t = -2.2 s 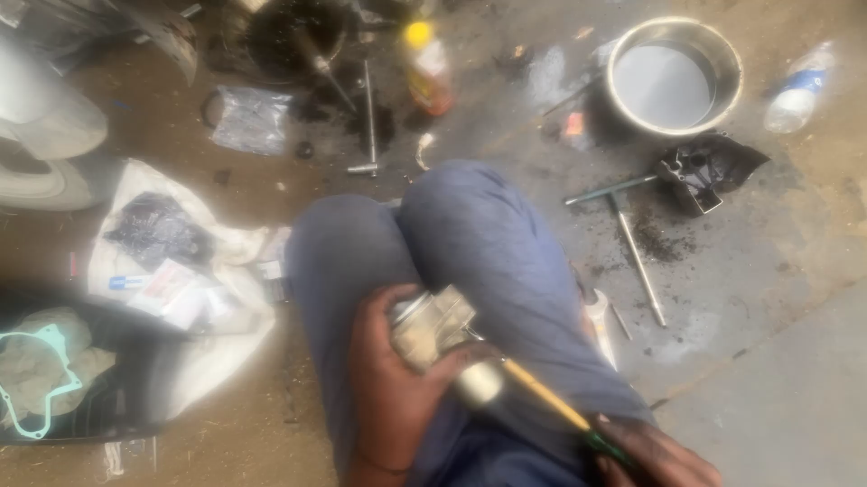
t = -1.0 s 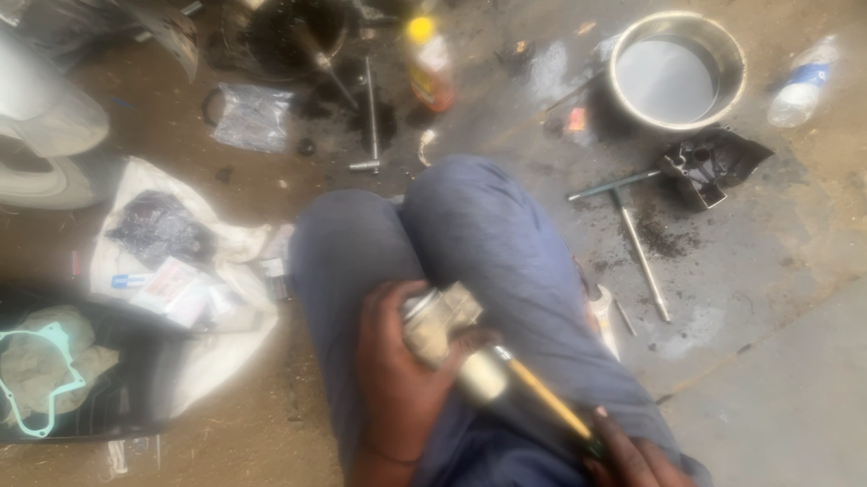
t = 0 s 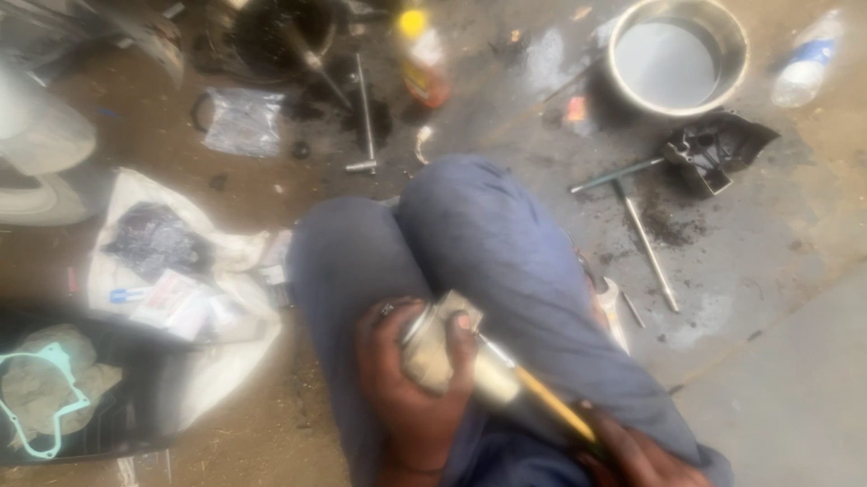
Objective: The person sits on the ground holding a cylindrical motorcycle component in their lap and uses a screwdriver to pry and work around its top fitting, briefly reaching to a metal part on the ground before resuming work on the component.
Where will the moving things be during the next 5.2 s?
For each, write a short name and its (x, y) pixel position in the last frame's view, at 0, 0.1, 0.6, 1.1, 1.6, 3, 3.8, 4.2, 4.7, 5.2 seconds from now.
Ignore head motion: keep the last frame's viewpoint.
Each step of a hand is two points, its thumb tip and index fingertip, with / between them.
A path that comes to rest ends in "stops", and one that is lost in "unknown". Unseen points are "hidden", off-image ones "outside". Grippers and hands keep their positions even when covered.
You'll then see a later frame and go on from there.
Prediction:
cylindrical metal starter motor: (454, 352) (451, 355) (395, 395) (392, 394) (401, 392) (406, 394) (407, 391) (410, 392) (413, 394) (421, 395)
yellow-shafted screwdriver: (553, 402) (554, 403) (511, 391) (506, 405) (510, 405) (519, 406) (519, 404) (520, 396) (524, 406) (533, 402)
left hand: (457, 323)/(422, 306) (453, 331)/(418, 308) (341, 381)/(314, 340) (324, 385)/(293, 341) (331, 383)/(299, 343) (338, 382)/(301, 344) (335, 379)/(300, 341) (345, 381)/(308, 348) (348, 380)/(319, 336) (366, 382)/(321, 351)
right hand: (582, 453)/(594, 409) (582, 449)/(592, 402) (581, 449)/(566, 406) (577, 464)/(560, 423) (566, 468)/(561, 427) (572, 468)/(569, 424) (573, 475)/(567, 425) (582, 469)/(581, 426) (569, 478)/(561, 422) (591, 463)/(569, 430)

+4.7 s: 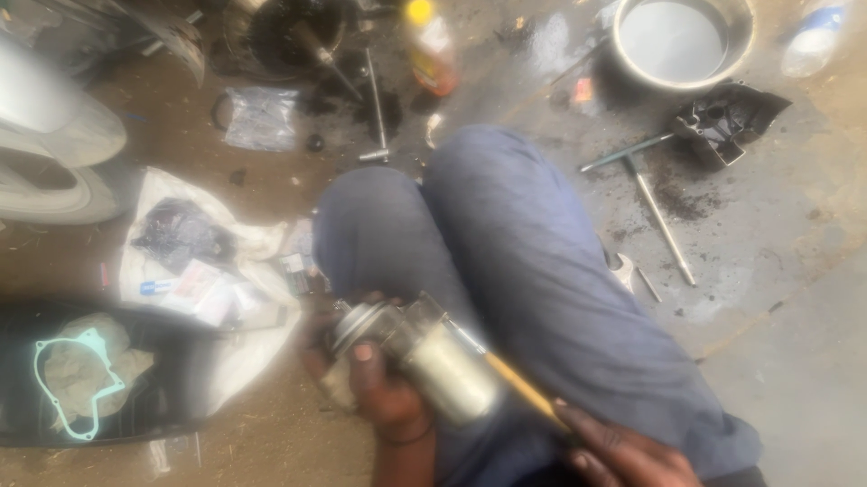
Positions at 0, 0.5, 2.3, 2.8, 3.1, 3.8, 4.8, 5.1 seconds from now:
cylindrical metal starter motor: (421, 357) (429, 356) hidden hidden hidden (423, 277) (416, 281) (408, 297)
yellow-shafted screwdriver: (528, 392) (537, 389) (461, 299) hidden hidden hidden hidden hidden
short cable with white plastic connector: (432, 130) (432, 130) (432, 130) (420, 142) (428, 155) (489, 254) (416, 255) (415, 246)
right hand: (571, 457)/(563, 404) (593, 443)/(571, 414) (524, 150)/(515, 142) (480, 159)/(478, 154) (688, 192)/(685, 186) (493, 252)/(497, 242) (441, 241)/(444, 239) (461, 252)/(457, 241)

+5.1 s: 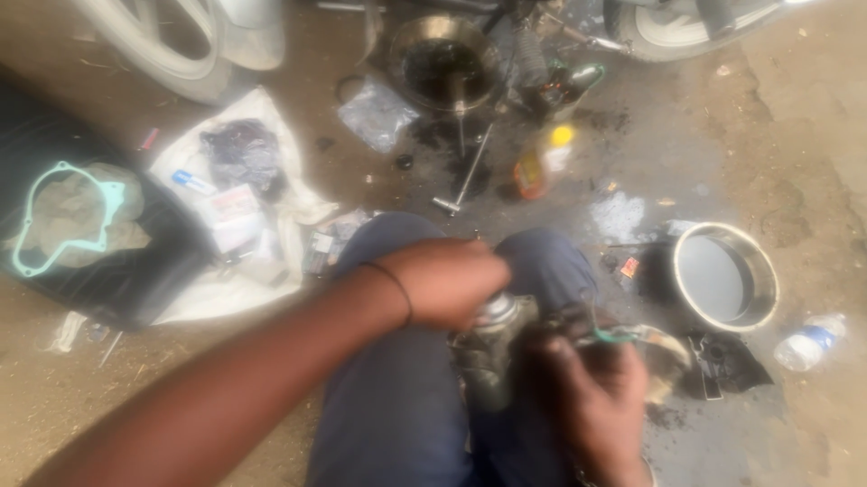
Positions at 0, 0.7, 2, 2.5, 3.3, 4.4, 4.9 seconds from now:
cylindrical metal starter motor: (488, 349) (501, 358) (472, 321) (467, 330) (485, 319) (481, 336) (484, 334)
short cable with white plastic connector: (657, 341) (666, 357) (474, 455) (476, 464) (471, 398) (478, 344) (402, 244)
left hand: (470, 320)/(475, 313) (535, 329)/(527, 306) outside/(467, 355) (473, 415)/(480, 350) (454, 342)/(461, 330) (455, 343)/(471, 305) (448, 313)/(434, 304)
right hand: (555, 342)/(560, 331) (559, 379)/(554, 354) (466, 401)/(476, 364) (459, 400)/(486, 368) (481, 350)/(487, 314) (461, 339)/(462, 293) (453, 371)/(511, 268)

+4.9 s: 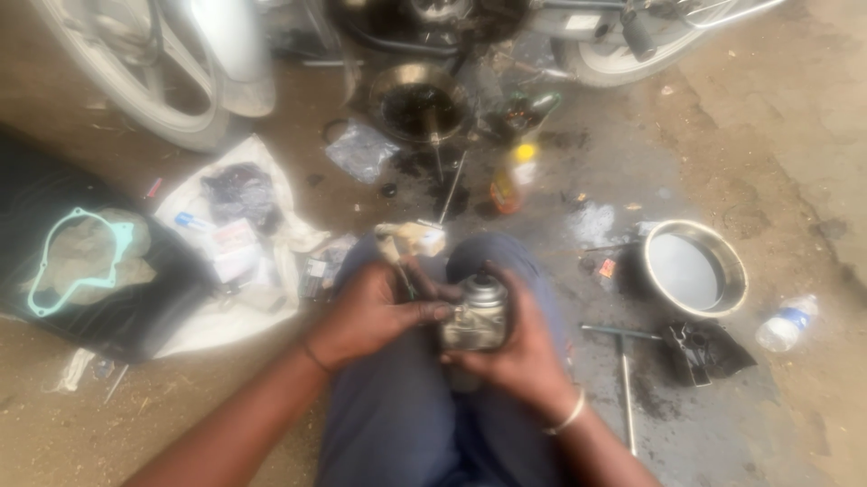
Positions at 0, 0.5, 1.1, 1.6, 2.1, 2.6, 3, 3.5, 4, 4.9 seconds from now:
cylindrical metal starter motor: (474, 325) (477, 319) (484, 317) (489, 317) (487, 313) (495, 316) (509, 316) (500, 311) (492, 306) (497, 311)
short cable with white plastic connector: (396, 243) (450, 233) (434, 264) (417, 275) (431, 257) (433, 269) (456, 213) (441, 178) (404, 166) (430, 193)
left hand: (440, 306)/(427, 299) (465, 288)/(458, 275) (465, 288)/(459, 280) (452, 304)/(453, 290) (459, 286)/(461, 279) (475, 286)/(470, 277) (498, 278)/(484, 269) (489, 268)/(474, 262) (471, 251)/(459, 244) (483, 269)/(473, 264)
right hand: (448, 361)/(493, 264) (481, 348)/(477, 268) (475, 333)/(488, 279) (478, 336)/(479, 248) (481, 327)/(485, 244) (493, 323)/(491, 263) (504, 328)/(509, 259) (497, 323)/(520, 286) stops

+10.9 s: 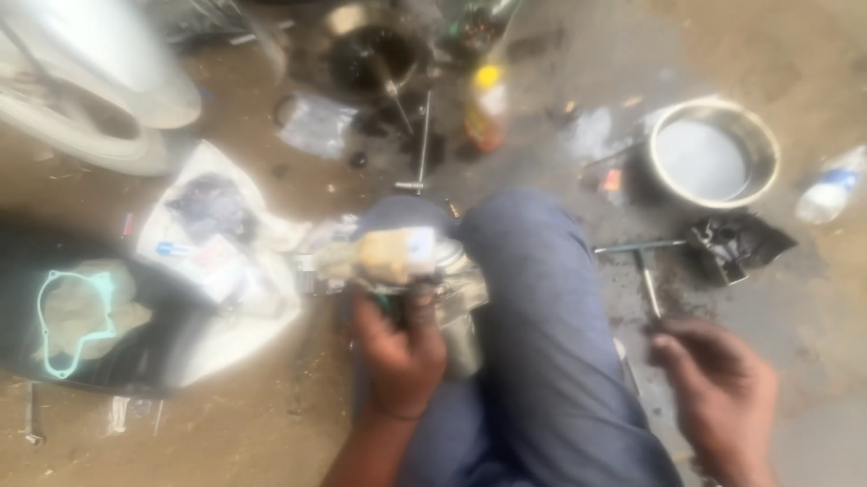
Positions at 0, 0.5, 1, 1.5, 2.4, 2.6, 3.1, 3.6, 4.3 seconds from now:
cylindrical metal starter motor: (455, 308) (466, 326) (469, 315) (461, 326) (448, 332) (445, 330) (443, 327) (442, 323) (441, 320)
short cable with white plastic connector: (345, 257) (394, 252) (406, 212) (374, 205) (399, 203) (411, 212) (419, 204) (422, 203) (418, 195)
left hand: (428, 293)/(409, 270) (452, 303)/(440, 288) (457, 292)/(446, 278) (440, 284)/(431, 273) (446, 291)/(440, 276) (446, 289)/(441, 277) (450, 288)/(446, 278) (452, 288)/(445, 286) (443, 287)/(445, 288)
right hand: (657, 344)/(658, 328) (515, 336)/(519, 324) (518, 336)/(510, 320) (489, 304)/(488, 292) (472, 294)/(478, 293) (475, 291)/(476, 287) (472, 297)/(475, 289) (486, 294)/(479, 292) (482, 297)/(483, 280)

